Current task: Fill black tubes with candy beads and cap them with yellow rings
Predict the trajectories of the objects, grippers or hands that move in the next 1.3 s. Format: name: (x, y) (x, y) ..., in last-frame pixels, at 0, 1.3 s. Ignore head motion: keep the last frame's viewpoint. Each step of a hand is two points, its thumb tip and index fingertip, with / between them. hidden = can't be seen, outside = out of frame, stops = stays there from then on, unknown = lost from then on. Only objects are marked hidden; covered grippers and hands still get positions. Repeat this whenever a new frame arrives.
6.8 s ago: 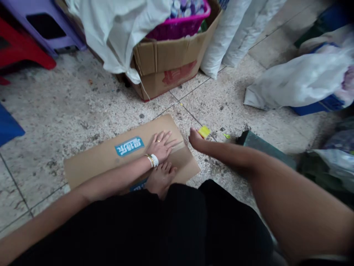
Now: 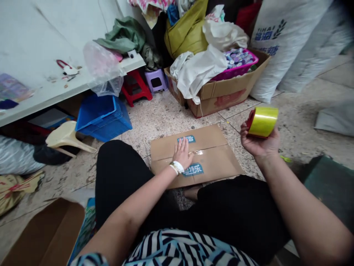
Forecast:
brown cardboard carton with blue labels: (195, 155) (201, 141)
red tape dispenser with yellowish tape roll: (262, 122) (248, 102)
left hand: (194, 154)/(186, 141) (201, 128)/(194, 128)
right hand: (275, 123)/(258, 118) (240, 106)/(237, 103)

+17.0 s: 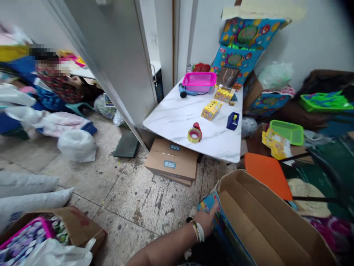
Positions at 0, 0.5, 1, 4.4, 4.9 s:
open cardboard box with blue printed sides: (265, 225) (244, 219) (197, 191) (161, 163) (161, 163)
left hand: (215, 227)/(217, 204) (201, 223)/(198, 216) (150, 211)/(153, 209) unknown

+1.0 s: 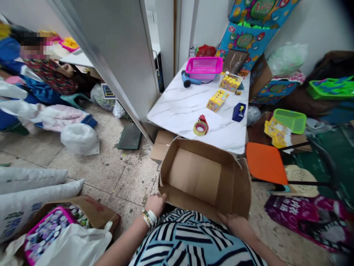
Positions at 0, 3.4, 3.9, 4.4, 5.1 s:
open cardboard box with blue printed sides: (204, 181) (168, 156) stops
small yellow plastic ring: hidden hidden hidden (200, 245) (261, 195)

